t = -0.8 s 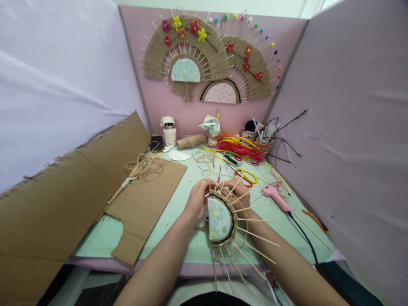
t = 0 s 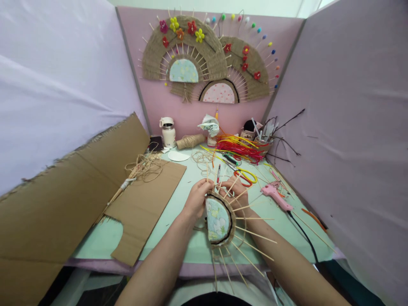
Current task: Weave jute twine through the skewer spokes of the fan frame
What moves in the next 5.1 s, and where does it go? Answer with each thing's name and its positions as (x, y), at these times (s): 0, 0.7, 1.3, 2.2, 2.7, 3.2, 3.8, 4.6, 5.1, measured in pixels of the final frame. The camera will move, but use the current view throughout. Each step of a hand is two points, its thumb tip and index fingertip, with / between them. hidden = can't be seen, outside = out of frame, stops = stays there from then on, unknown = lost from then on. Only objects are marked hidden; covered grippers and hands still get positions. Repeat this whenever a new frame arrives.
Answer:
semicircular fan frame with skewer spokes: (222, 218) (221, 218) (221, 220) (213, 214) (212, 219) (213, 208) (211, 205) (209, 202) (210, 205)
strand of jute twine: (218, 186) (218, 186) (220, 187) (228, 178) (234, 176) (228, 175) (224, 185) (229, 179) (235, 173)
left hand: (215, 186)/(214, 186) (214, 186)/(212, 186) (222, 197)/(221, 192) (215, 190)/(212, 180) (218, 195)/(216, 185) (211, 184)/(208, 174) (207, 182)/(206, 172) (203, 180)/(202, 166) (205, 182)/(205, 169)
right hand: (220, 188)/(218, 188) (220, 189)/(217, 187) (221, 188)/(220, 186) (235, 173)/(231, 178) (246, 169)/(246, 168) (232, 175)/(231, 173) (225, 185)/(225, 188) (231, 178)/(231, 179) (250, 165)/(247, 166)

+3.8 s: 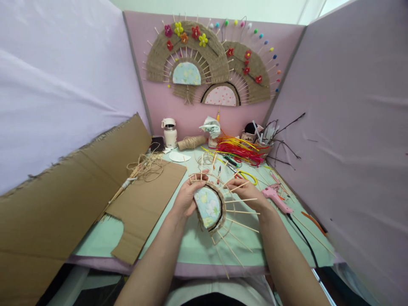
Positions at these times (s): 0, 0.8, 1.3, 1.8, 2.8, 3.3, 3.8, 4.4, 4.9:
semicircular fan frame with skewer spokes: (212, 206) (209, 202) (211, 206) (211, 206) (205, 194) (205, 193) (211, 191) (196, 189) (198, 191)
strand of jute twine: (224, 186) (230, 181) (236, 175) (240, 173) (230, 182) (228, 182) (234, 176) (237, 176) (243, 176)
left hand: (208, 183)/(207, 173) (204, 180)/(203, 167) (206, 182)/(207, 169) (208, 184)/(208, 171) (196, 175)/(193, 166) (195, 178)/(192, 172) (211, 186)/(209, 179) (196, 183)/(194, 177) (198, 186)/(196, 179)
right hand: (226, 187)/(225, 189) (232, 179)/(232, 181) (251, 167)/(248, 168) (262, 167)/(258, 170) (241, 171)/(233, 183) (234, 174)/(229, 182) (239, 171)/(235, 177) (244, 169)/(239, 172) (252, 168)/(244, 175)

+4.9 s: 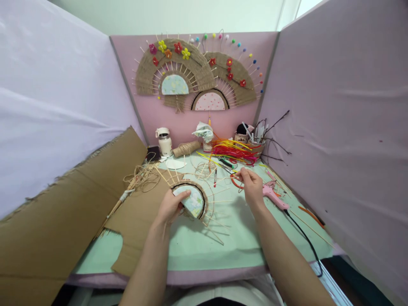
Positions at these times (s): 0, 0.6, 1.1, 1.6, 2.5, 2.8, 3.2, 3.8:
semicircular fan frame with skewer spokes: (192, 197) (187, 192) (186, 188) (181, 185) (168, 184) (169, 185) (181, 188) (177, 186)
strand of jute twine: (235, 178) (224, 183) (219, 186) (225, 179) (243, 161) (213, 169) (193, 173) (205, 175)
left hand: (191, 192)/(190, 185) (186, 186)/(182, 182) (183, 185)/(180, 181) (176, 183)/(175, 180) (159, 184)/(158, 180) (162, 184)/(161, 180) (175, 185)/(175, 181) (173, 183)/(171, 181)
right hand: (242, 169)/(236, 176) (235, 171)/(226, 181) (233, 174)/(222, 185) (229, 175)/(230, 178) (260, 112)/(247, 111) (224, 161)/(224, 158) (202, 167)/(196, 163) (209, 175)/(205, 175)

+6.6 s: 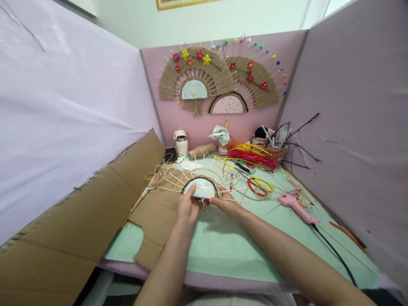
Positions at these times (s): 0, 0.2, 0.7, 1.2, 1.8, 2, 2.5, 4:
semicircular fan frame with skewer spokes: (201, 186) (205, 182) (207, 177) (200, 183) (190, 184) (180, 183) stops
strand of jute twine: (222, 187) (222, 187) (222, 187) (222, 187) (218, 196) (207, 197) (209, 198) (229, 192)
left hand: (197, 183)/(198, 183) (199, 183)/(198, 181) (221, 196)/(221, 190) (205, 187)/(210, 187) (210, 189)/(210, 181) (193, 184)/(199, 176) (189, 183)/(194, 173) (189, 182)/(196, 176)

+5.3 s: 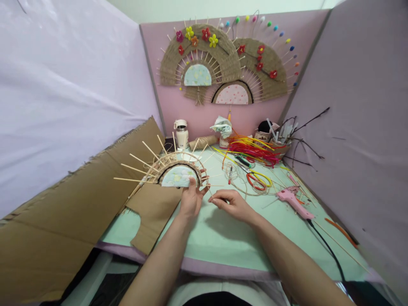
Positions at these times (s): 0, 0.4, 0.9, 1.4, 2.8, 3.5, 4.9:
semicircular fan frame with skewer spokes: (179, 173) (181, 172) (186, 173) (194, 174) (190, 173) (199, 175) (196, 172)
strand of jute twine: (211, 197) (225, 180) (225, 181) (224, 182) (234, 176) (232, 177) (236, 174)
left hand: (193, 175)/(199, 170) (194, 174)/(200, 173) (193, 174)/(202, 168) (201, 177)/(212, 173) (204, 179)/(210, 177) (211, 186)/(218, 186) (208, 184)/(214, 176)
right hand: (213, 200)/(209, 203) (228, 178)/(226, 182) (226, 179)/(224, 182) (225, 179)/(223, 183) (236, 172)/(237, 176) (234, 173)/(235, 178) (239, 170)/(239, 170)

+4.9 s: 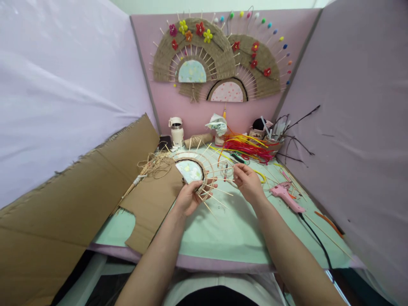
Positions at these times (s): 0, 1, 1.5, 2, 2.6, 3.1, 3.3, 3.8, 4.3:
semicircular fan frame with skewer spokes: (192, 170) (196, 171) (198, 172) (203, 174) (203, 174) (198, 171) (199, 171) (207, 177) (212, 180)
strand of jute twine: (231, 171) (227, 172) (229, 174) (228, 175) (229, 174) (237, 169) (239, 166) (236, 168) (233, 170)
left hand: (203, 182)/(210, 174) (202, 186)/(208, 173) (198, 186)/(210, 175) (204, 184)/(217, 180) (205, 192)/(217, 179) (200, 187)/(211, 175) (201, 187)/(212, 177) (206, 195)/(220, 185) (208, 197)/(223, 189)
right hand: (234, 167)/(234, 167) (230, 172)/(228, 171) (230, 178)/(229, 177) (228, 174)/(228, 175) (229, 173)/(229, 176) (242, 165)/(243, 166) (245, 165)/(245, 163) (240, 167)/(240, 164) (236, 168)/(237, 166)

